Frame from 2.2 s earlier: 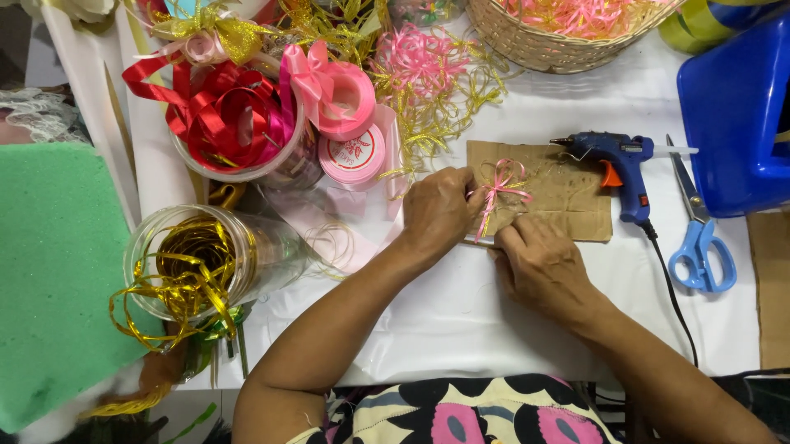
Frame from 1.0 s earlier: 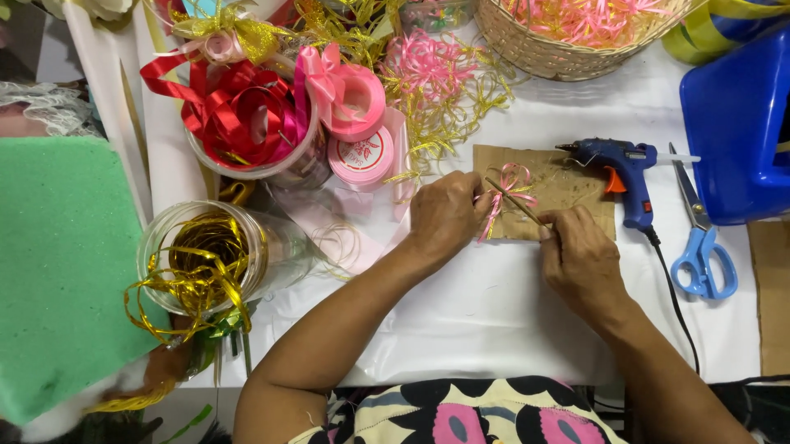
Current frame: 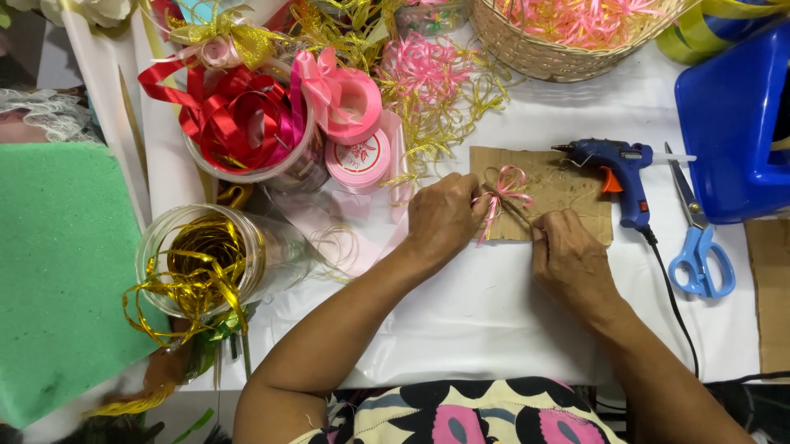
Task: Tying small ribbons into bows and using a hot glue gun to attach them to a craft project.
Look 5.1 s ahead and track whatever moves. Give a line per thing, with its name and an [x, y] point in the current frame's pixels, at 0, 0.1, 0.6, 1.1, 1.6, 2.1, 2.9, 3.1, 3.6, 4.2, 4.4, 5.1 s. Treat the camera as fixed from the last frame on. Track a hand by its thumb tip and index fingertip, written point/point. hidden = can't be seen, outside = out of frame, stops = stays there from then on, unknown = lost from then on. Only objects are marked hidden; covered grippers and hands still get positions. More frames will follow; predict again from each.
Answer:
thin wooden stick: [515, 212] [515, 212] [514, 214] [513, 210] [513, 210] [512, 212] [534, 196] [538, 194] [516, 215] stops
right hand: [540, 231]/[538, 230] [539, 232]/[538, 231] [542, 237]/[539, 239] [540, 235]/[537, 231] [542, 236]/[539, 235] [543, 239]/[540, 239] [560, 219]/[556, 220] [564, 220]/[555, 221] [547, 231]/[533, 225] [534, 229]/[536, 224] [537, 229]/[539, 226] [542, 230]/[541, 236]

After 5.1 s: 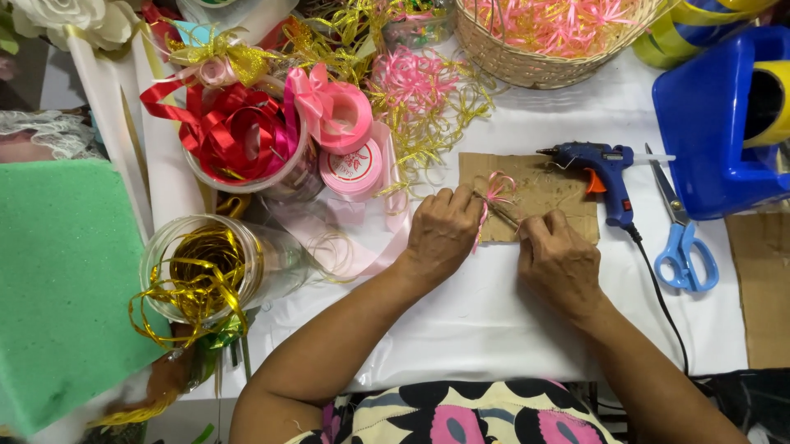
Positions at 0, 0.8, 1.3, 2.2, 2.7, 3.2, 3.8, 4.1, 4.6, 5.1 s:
left hand: [476, 203]/[474, 208] [478, 205]/[472, 209] [479, 204]/[474, 200] [495, 213]/[469, 178] [472, 188]/[462, 172] [482, 201]/[471, 178] [482, 200]/[471, 190] stops

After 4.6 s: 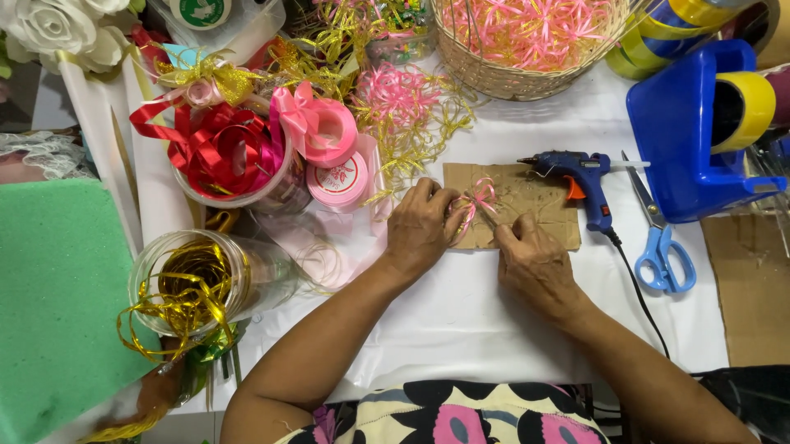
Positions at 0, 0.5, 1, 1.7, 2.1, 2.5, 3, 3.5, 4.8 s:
pink and yellow ribbon bow: [475, 202] [476, 202] [477, 202] [480, 197] [476, 196] [466, 187] [472, 139] [523, 175] [548, 114]
thin wooden stick: [491, 221] [491, 219] [492, 218] [498, 213] [496, 212] [552, 219] [475, 281] stops
left hand: [466, 210]/[455, 198] [465, 210]/[455, 199] [465, 212]/[454, 196] [464, 210]/[456, 196] [465, 201]/[463, 200] [451, 192]/[451, 192] [456, 147]/[454, 145] [509, 171]/[499, 180] [498, 166]/[461, 177]
right hand: [508, 240]/[508, 246] [510, 240]/[504, 241] [513, 246]/[503, 235] [513, 228]/[509, 236] [518, 228]/[510, 231] [554, 227]/[543, 225] [502, 251]/[500, 237] [551, 158]/[545, 124] [606, 125]/[598, 131]

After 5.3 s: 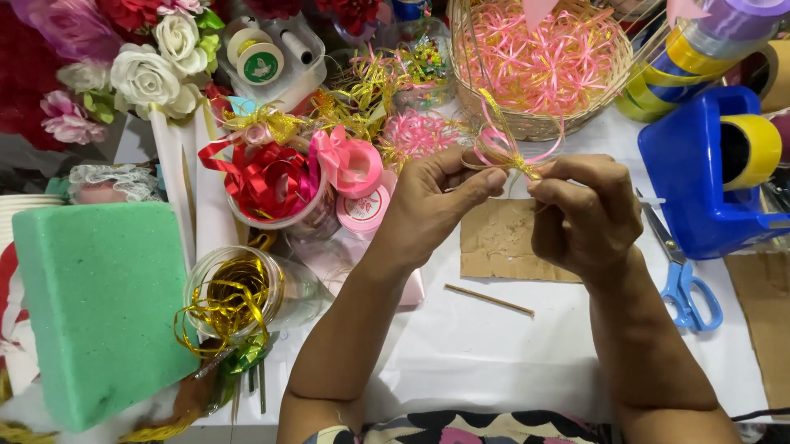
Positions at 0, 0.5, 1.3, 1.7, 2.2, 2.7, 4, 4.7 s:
left hand: [500, 175]/[508, 169] [500, 167]/[502, 162] [512, 175]/[506, 160] [516, 178]/[511, 175] [522, 181]/[516, 177] [515, 173]/[509, 167] [509, 170]/[500, 156] [499, 162]/[505, 159]
right hand: [554, 183]/[539, 189] [565, 194]/[544, 149] [529, 172]/[537, 175] [534, 176]/[539, 160] [529, 172]/[539, 176] [528, 167]/[534, 168] [537, 162]/[539, 166] [534, 182]/[533, 158]

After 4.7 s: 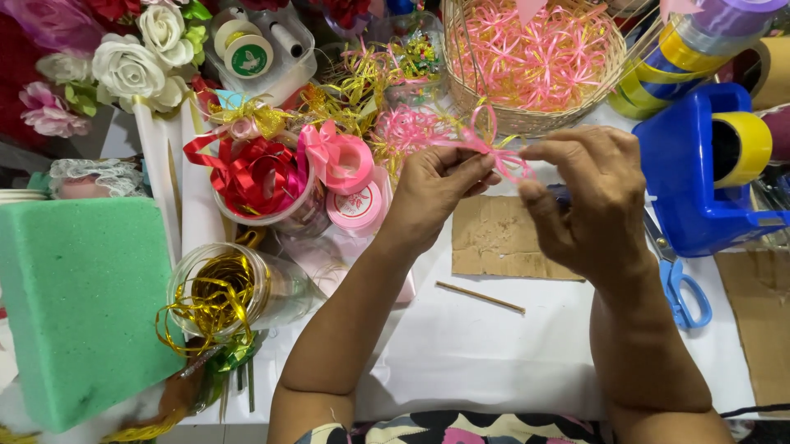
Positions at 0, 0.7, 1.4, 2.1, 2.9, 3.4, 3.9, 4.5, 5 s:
pink and yellow ribbon bow: [494, 152] [500, 161] [513, 158] [510, 171] [526, 173] [535, 157] [545, 168] [519, 179] [505, 158]
left hand: [490, 159]/[495, 157] [500, 170]/[507, 165] [493, 189]/[498, 126] [513, 187]/[518, 179] [506, 174]/[506, 164] [494, 160]/[495, 167] [495, 170]/[502, 135] [517, 185]/[512, 175] [500, 164]/[494, 157]
right hand: [522, 180]/[522, 155] [519, 167]/[530, 171] [553, 150]/[558, 159] [521, 164]/[528, 155] [542, 153]/[543, 153] [587, 140]/[581, 142] [576, 140]/[565, 142] [539, 152]/[530, 151] [532, 169]/[538, 171]

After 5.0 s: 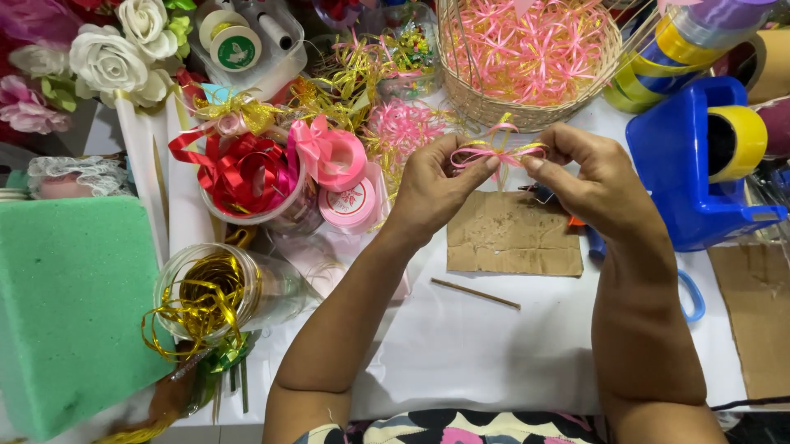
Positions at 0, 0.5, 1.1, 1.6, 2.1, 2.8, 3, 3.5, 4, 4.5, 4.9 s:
pink and yellow ribbon bow: [501, 154] [492, 151] [482, 147] [501, 144] [519, 151] [504, 202] [502, 213] [473, 240] [473, 250] [457, 188] [402, 93]
left hand: [496, 160]/[490, 153] [512, 166]/[505, 156] [518, 166]/[502, 140] [501, 164]/[499, 141] [510, 174]/[513, 179] [490, 216]/[492, 214] [466, 232]/[471, 214] [480, 251]/[469, 228] [488, 265]/[480, 259] [457, 184]/[451, 183] [399, 103]/[393, 100]
right hand: [528, 165]/[535, 167] [516, 152]/[517, 159] [505, 151]/[503, 161] [528, 139]/[521, 144] [563, 134]/[554, 135] [540, 181]/[532, 184] [531, 193]/[523, 194] [484, 227]/[486, 229] [480, 233]/[482, 234] [479, 233]/[473, 236] [566, 70]/[567, 94]

